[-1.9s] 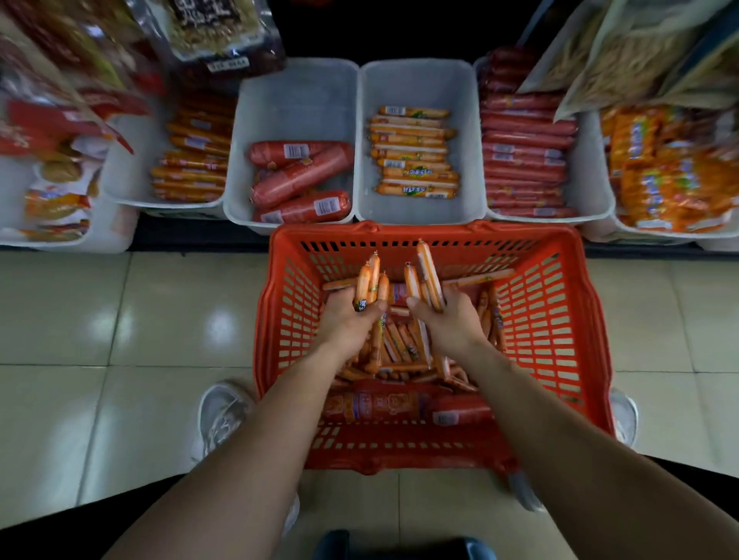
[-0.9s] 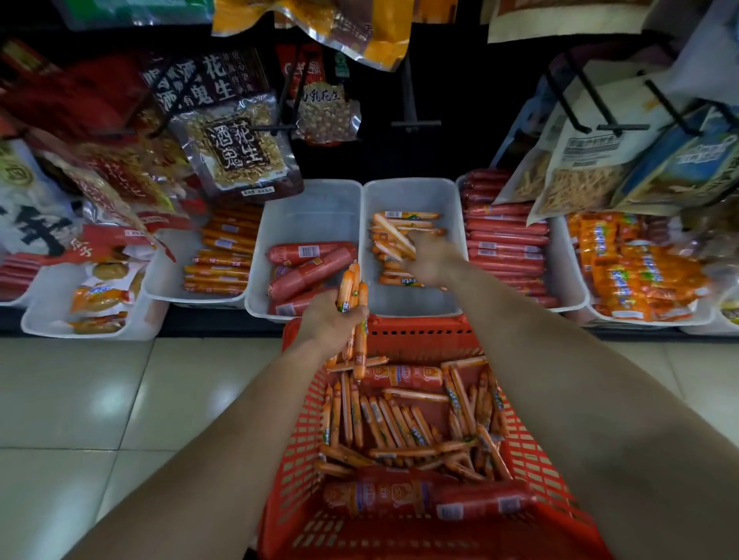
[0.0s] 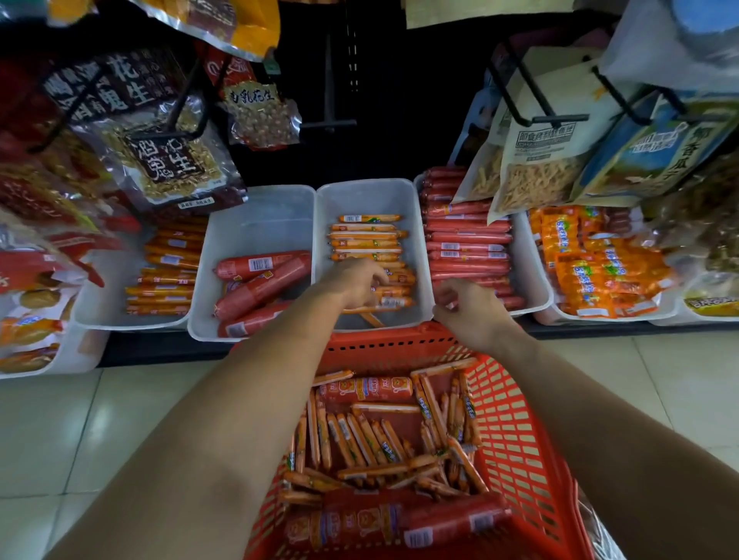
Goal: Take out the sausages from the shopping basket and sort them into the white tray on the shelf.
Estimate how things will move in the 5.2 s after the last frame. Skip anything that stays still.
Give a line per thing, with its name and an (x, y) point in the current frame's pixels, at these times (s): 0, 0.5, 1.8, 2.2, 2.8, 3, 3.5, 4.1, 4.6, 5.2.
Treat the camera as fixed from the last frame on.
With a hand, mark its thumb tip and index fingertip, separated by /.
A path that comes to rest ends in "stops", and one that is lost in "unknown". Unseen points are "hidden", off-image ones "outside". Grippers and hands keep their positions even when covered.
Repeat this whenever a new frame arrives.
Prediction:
bunch of thin orange sausages: hidden hidden (362, 440) (355, 428) (351, 425) (351, 426) (346, 424) (343, 397) (291, 344) (252, 316)
bunch of thin orange sausages: hidden hidden (426, 418) (425, 408) (420, 411) (422, 414) (417, 417) (429, 398) (410, 343) (343, 287)
left hand: (381, 301)/(386, 283) (345, 392)/(348, 389) (367, 450)/(365, 451) (358, 442)/(339, 423) (360, 441)/(342, 433) (358, 437)/(344, 437) (352, 426)/(335, 419) (355, 399)/(351, 399) (307, 347)/(300, 339) (261, 319)/(259, 304)
right hand: (436, 308)/(433, 294) (441, 381)/(435, 369) (425, 434)/(435, 424) (419, 426)/(441, 408) (416, 436)/(436, 420) (417, 436)/(434, 422) (409, 436)/(420, 427) (407, 404)/(416, 393) (387, 364)/(403, 318) (334, 299)/(341, 278)

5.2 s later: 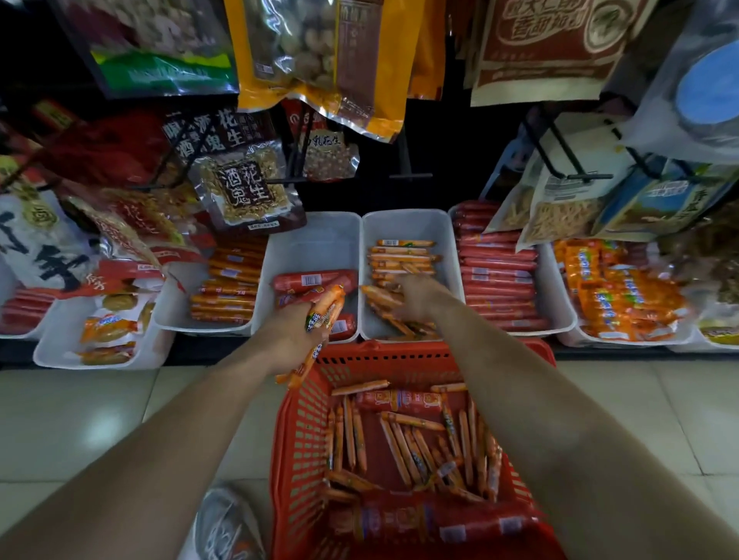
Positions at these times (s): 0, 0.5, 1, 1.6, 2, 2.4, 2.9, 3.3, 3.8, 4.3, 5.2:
bunch of thin orange sausages: (319, 323) (400, 293) hidden hidden hidden hidden hidden hidden hidden hidden hidden
pair of thin orange sausages: hidden hidden hidden hidden hidden hidden hidden hidden (388, 300) (434, 280) (420, 282)
left hand: (327, 325)/(323, 313) (399, 304)/(396, 285) (398, 303)/(398, 285) (360, 281)/(360, 276) (367, 286)/(368, 276) (365, 281)/(366, 273) (365, 276)/(367, 269) (359, 276)/(359, 271) (369, 288)/(370, 278) (425, 295)/(418, 275) (405, 290)/(403, 277)
right hand: (384, 312)/(387, 294) (464, 321)/(463, 307) (443, 295)/(439, 284) (419, 304)/(399, 292) (405, 317)/(405, 300) (406, 300)/(405, 290) (382, 305)/(394, 304) (375, 309)/(383, 312) (383, 310)/(384, 301) (423, 269)/(425, 262) (463, 281)/(457, 268)

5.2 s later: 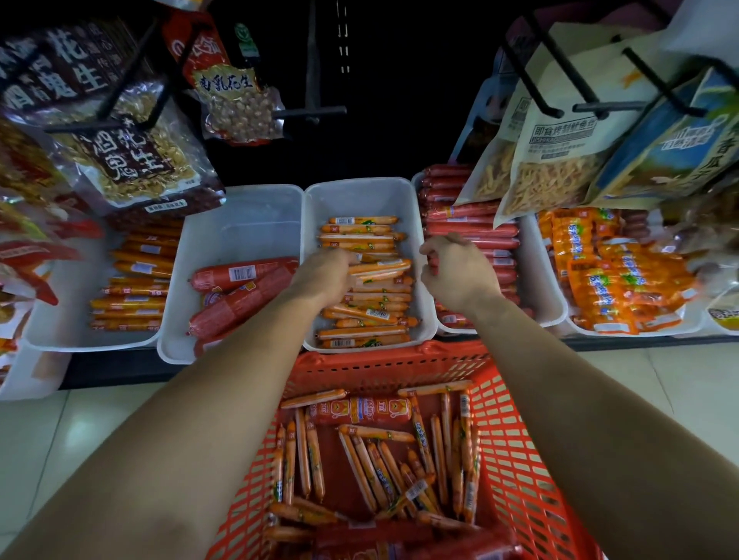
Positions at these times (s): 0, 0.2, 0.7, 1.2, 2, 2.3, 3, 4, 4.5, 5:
thick red sausage: (464, 547) (464, 547) (464, 547) (464, 547) outside (430, 518) (433, 429) (207, 297) (197, 238) (197, 238)
thick red sausage: (352, 553) (352, 553) (352, 553) (352, 553) (365, 553) (373, 551) (340, 495) (80, 397) (181, 330) (214, 322)
left hand: (360, 282)/(358, 264) (364, 297)/(360, 261) (364, 296)/(360, 293) (349, 342)/(351, 341) outside/(365, 537) outside/(363, 538) (363, 516)/(345, 474) (80, 407)/(75, 353) (133, 382)/(128, 334) (205, 349)/(206, 301)
right hand: (429, 268)/(422, 252) (425, 284)/(420, 268) (405, 287)/(394, 287) (425, 337)/(415, 331) outside/(445, 536) (455, 558)/(445, 512) (443, 469)/(446, 420) (235, 315)/(229, 271) (227, 304)/(224, 286) (213, 347)/(209, 301)

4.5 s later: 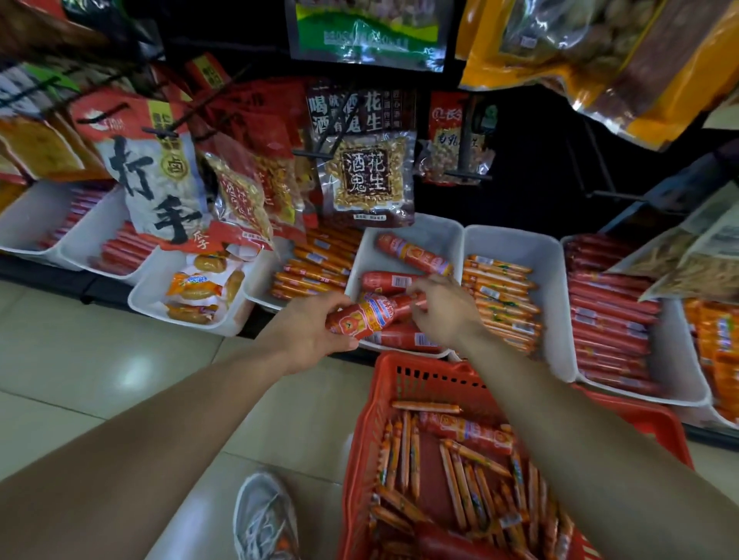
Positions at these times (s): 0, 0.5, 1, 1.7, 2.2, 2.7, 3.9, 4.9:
thick red sausage: (372, 314) (399, 316) (405, 255) (409, 263) (409, 263) (409, 263) (400, 263) (407, 265)
thick red sausage: (402, 338) (402, 338) (402, 338) (402, 338) (402, 338) (402, 338) (402, 338) (407, 298)
left hand: (358, 343)/(353, 307) (400, 335)/(403, 297) (357, 290)/(348, 267) (367, 303)/(361, 285) (364, 311)/(360, 296) (364, 317)/(364, 293) (364, 294)/(353, 272) (364, 299)/(360, 283)
right hand: (412, 304)/(408, 290) (404, 335)/(401, 298) (422, 273)/(439, 247) (408, 314)/(399, 286) (406, 313)/(405, 284) (410, 314)/(414, 297) (426, 286)/(432, 251) (430, 314)/(430, 288)

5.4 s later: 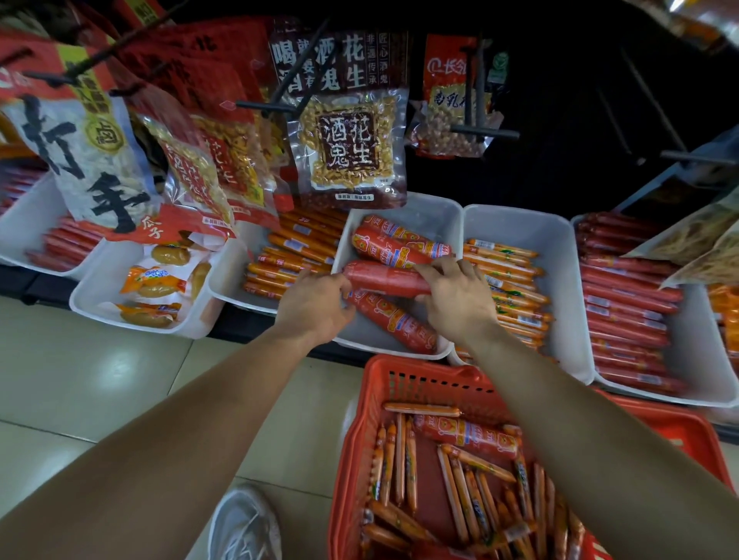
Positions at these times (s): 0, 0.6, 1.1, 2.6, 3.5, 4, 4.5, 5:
thick red sausage: (393, 320) (405, 323) (405, 322) (401, 326) (367, 325) (378, 328) stops
thick red sausage: (389, 279) (444, 252) (451, 259) (419, 278) (403, 307) (392, 276) (389, 306) (393, 305)
left hand: (355, 304)/(349, 284) (388, 328)/(395, 305) (391, 326)/(396, 299) (393, 334)/(389, 304) (346, 328)/(352, 303) (365, 296)/(360, 256) (353, 284)/(354, 264) (361, 289)/(361, 267)
right hand: (420, 299)/(421, 265) (462, 277)/(473, 250) (474, 280)/(481, 251) (445, 290)/(447, 263) (425, 318)/(424, 284) (384, 289)/(395, 255) (415, 287)/(415, 259) (420, 286)/(422, 256)

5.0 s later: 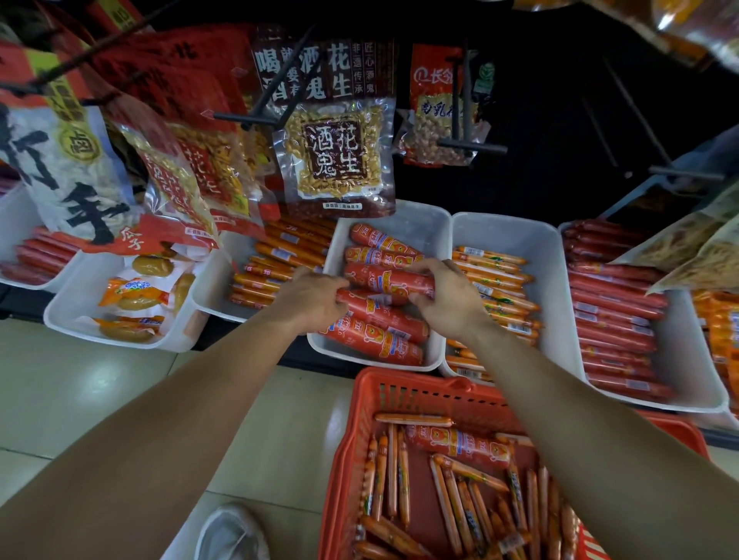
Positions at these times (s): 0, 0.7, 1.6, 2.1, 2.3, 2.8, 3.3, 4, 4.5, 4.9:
thick red sausage: (374, 341) (374, 341) (374, 341) (370, 348) (358, 342) (361, 333) (332, 304) hidden hidden hidden
thick red sausage: (383, 315) (374, 311) (333, 301) hidden hidden hidden hidden hidden hidden hidden
left hand: (350, 300)/(350, 277) (363, 315)/(358, 288) (336, 314)/(325, 292) (369, 329)/(365, 287) (351, 295)/(350, 274) (335, 283)/(336, 276) (342, 289)/(338, 270) (396, 302)/(402, 257) (380, 301)/(376, 271) (373, 307)/(370, 276)
right hand: (410, 296)/(411, 265) (431, 308)/(431, 275) (395, 327)/(377, 305) (399, 339)/(375, 327) (392, 344)/(358, 320) (389, 351)/(381, 314) (397, 264)/(402, 261) (425, 288)/(418, 256) (454, 304)/(459, 268) (420, 291)/(431, 261)

